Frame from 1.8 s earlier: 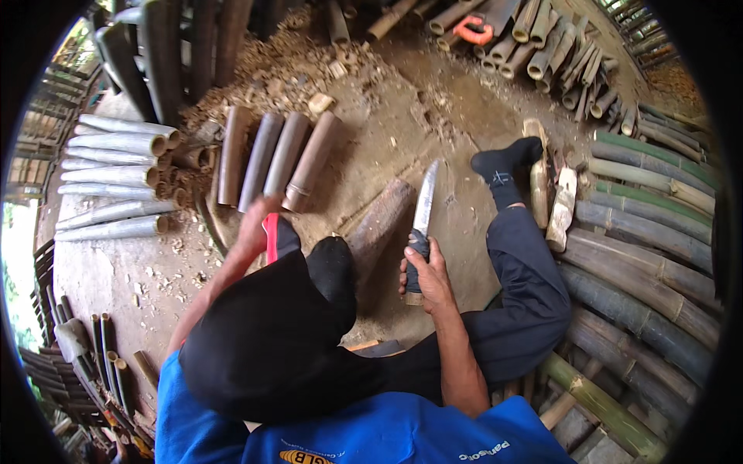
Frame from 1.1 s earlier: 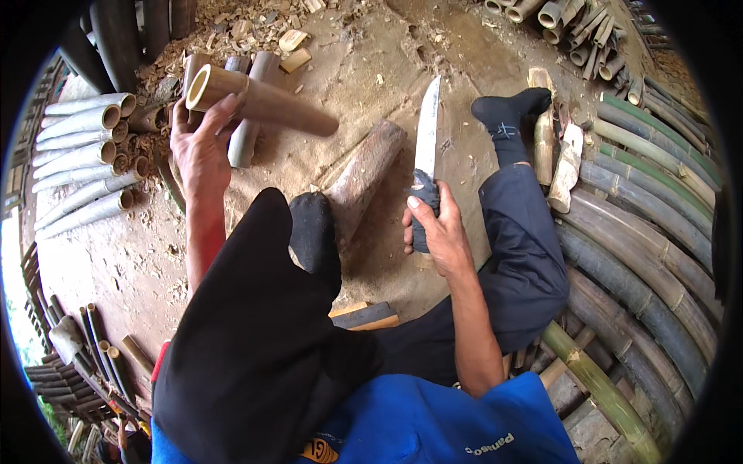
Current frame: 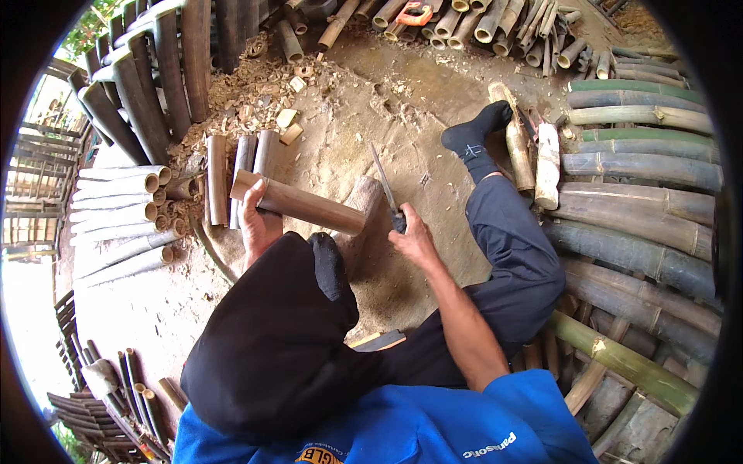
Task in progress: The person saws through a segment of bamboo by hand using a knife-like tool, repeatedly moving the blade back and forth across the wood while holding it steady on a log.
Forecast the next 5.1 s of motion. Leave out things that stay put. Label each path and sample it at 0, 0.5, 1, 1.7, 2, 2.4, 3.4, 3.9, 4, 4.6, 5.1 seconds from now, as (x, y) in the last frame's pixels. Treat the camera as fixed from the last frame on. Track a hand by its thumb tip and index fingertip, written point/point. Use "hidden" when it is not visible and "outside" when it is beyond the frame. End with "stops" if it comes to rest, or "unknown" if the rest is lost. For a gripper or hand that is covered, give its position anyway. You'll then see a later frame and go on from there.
large knife with black handle: (387, 189) (366, 190) (456, 162) (367, 169) (356, 178) (344, 180) (364, 208) (352, 206) (343, 170) (371, 192) (366, 207)
brown bamboo tube: (298, 204) (317, 199) (304, 206) (303, 215) (304, 214) (304, 209) (307, 213) (300, 219) (300, 220) (305, 210) (305, 213)
left hand: (259, 184)/(257, 174) (309, 190)/(297, 166) (273, 179)/(266, 174) (265, 193)/(260, 193) (269, 190)/(268, 191) (269, 187)/(267, 187) (273, 199)/(263, 196) (265, 202)/(261, 199) (265, 202)/(255, 202) (280, 199)/(268, 190) (278, 209)/(268, 194)
right hand: (392, 231)/(401, 214) (372, 224)/(381, 207) (427, 188)/(451, 178) (364, 233)/(380, 204) (369, 235)/(383, 225) (361, 238)/(377, 226) (380, 245)/(393, 237) (371, 244)/(387, 237) (355, 232)/(371, 219) (370, 238)/(382, 226) (375, 240)/(390, 234)

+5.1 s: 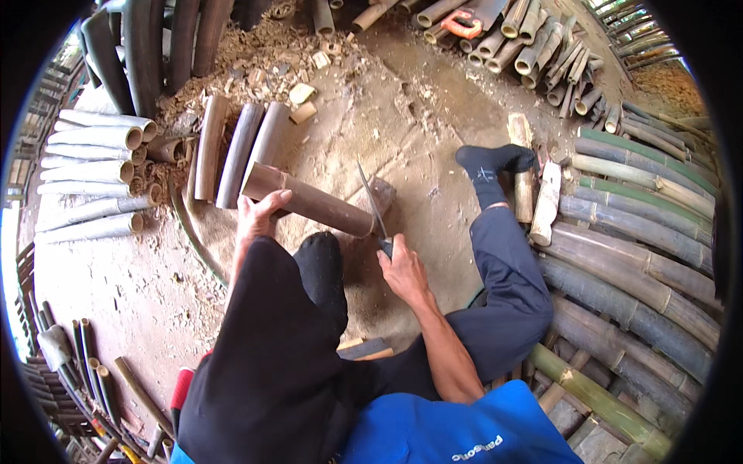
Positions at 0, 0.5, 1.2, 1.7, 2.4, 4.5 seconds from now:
large knife with black handle: (374, 206) (366, 186) (379, 205) (376, 183) (381, 202) (380, 189)
left hand: (284, 193)/(271, 172) (285, 184)/(272, 170) (293, 180)/(282, 160) (275, 178)/(260, 170) (286, 178)/(274, 167) (285, 185)/(272, 175)

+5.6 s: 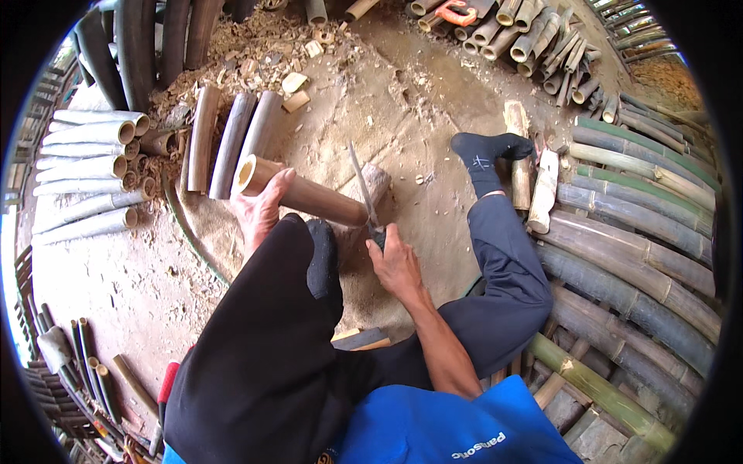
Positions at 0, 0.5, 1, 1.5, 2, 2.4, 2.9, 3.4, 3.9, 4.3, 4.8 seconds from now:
large knife with black handle: (366, 195) (371, 178) (401, 194) (359, 202) (431, 196) (374, 185) (378, 190) (361, 195) (357, 183) (360, 184) (377, 191)
brown bamboo tube: (302, 194) (298, 204) (305, 207) (301, 212) (344, 171) (304, 189) (309, 190) (303, 192) (301, 194) stops
left hand: (288, 181)/(274, 168) (284, 190)/(269, 169) (282, 205)/(269, 177) (290, 222)/(278, 175) (313, 215)/(304, 173) (275, 151)/(278, 148) (271, 148)/(265, 146) (272, 160)/(264, 158) (275, 164)/(264, 155) (272, 179)/(264, 164) (273, 175)/(264, 167)
right hand: (371, 241)/(389, 236) (376, 239)/(393, 234) (376, 245)/(391, 239) (372, 246)/(387, 241) (413, 224)/(417, 226) (382, 235)/(396, 224) (381, 242)/(394, 229) (370, 240)/(384, 236) stops

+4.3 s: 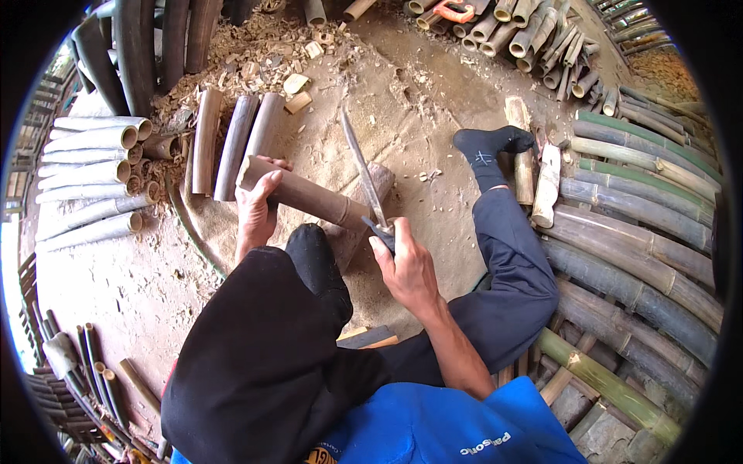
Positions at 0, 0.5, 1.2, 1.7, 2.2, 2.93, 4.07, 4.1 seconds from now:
large knife with black handle: (367, 179) (385, 186) (369, 174) (379, 198) (381, 198) (379, 199) (380, 193) (378, 193)

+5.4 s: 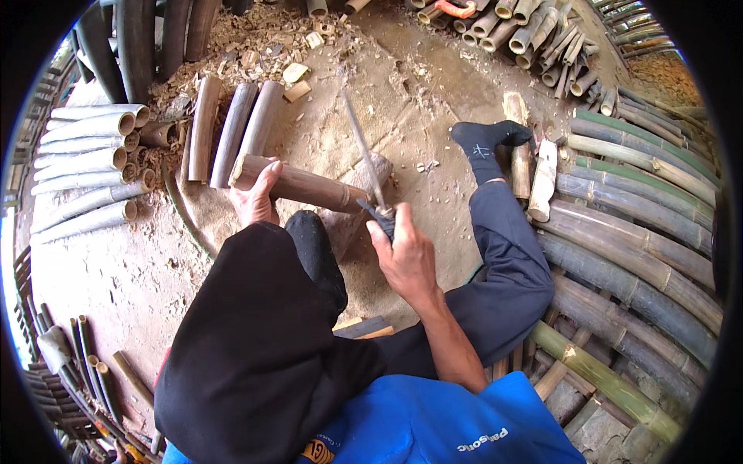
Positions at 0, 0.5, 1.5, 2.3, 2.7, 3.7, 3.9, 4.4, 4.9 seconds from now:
large knife with black handle: (366, 160) (393, 180) (374, 186) (370, 189) (364, 183) (375, 168) (386, 162) (365, 182) (367, 178)
brown bamboo tube: (301, 186) (312, 187) (302, 186) (300, 188) (304, 187) (314, 195) (326, 201) stops
left hand: (278, 164)/(266, 157) (285, 179)/(268, 159) (275, 165)/(259, 160) (272, 173)/(252, 159) (280, 166)/(253, 157) (303, 204)/(273, 169) (321, 213)/(286, 178) (336, 223)/(298, 182) (339, 222)/(304, 187)

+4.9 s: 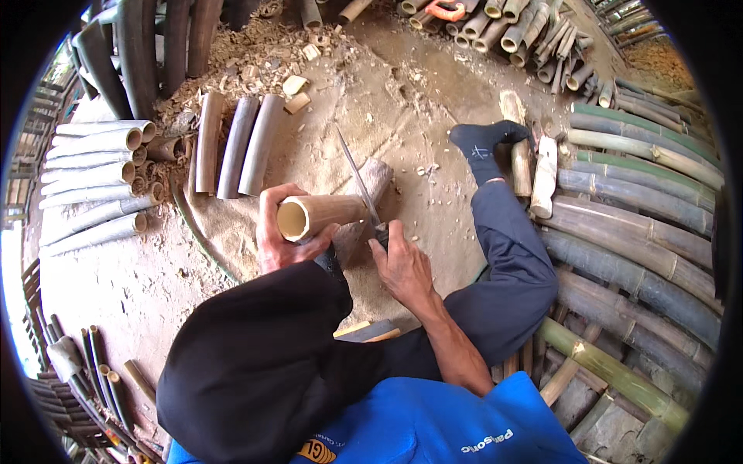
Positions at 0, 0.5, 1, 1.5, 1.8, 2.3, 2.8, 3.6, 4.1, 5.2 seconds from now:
large knife with black handle: (361, 186) (376, 171) (368, 181) (376, 201) (395, 198) (368, 204) (379, 193) (359, 192) (362, 177) (357, 175)
brown bamboo tube: (322, 213) (320, 219) (328, 215) (324, 206) (311, 149) (279, 80) (300, 79) stops
gray-brown bamboo tube: (260, 144) (260, 144) (260, 144) (260, 144) (260, 144) (260, 144) (264, 137) (294, 199) stops
left hand: (335, 230)/(299, 197) (329, 234)/(298, 200) (333, 230)/(299, 199) (337, 218)/(292, 179) (347, 168)/(327, 152) (314, 117)/(288, 92) (269, 149)/(248, 135) (278, 173)/(270, 178) (280, 175)/(270, 178) (293, 187)/(276, 183)
right hand: (374, 241)/(391, 231) (384, 240)/(400, 232) (370, 248)/(386, 238) (379, 247)/(395, 240) (391, 240)/(404, 238) (377, 246)/(390, 240) (376, 238)/(386, 239) (372, 244)/(386, 226) (369, 242)/(385, 233) (369, 237)/(385, 228)

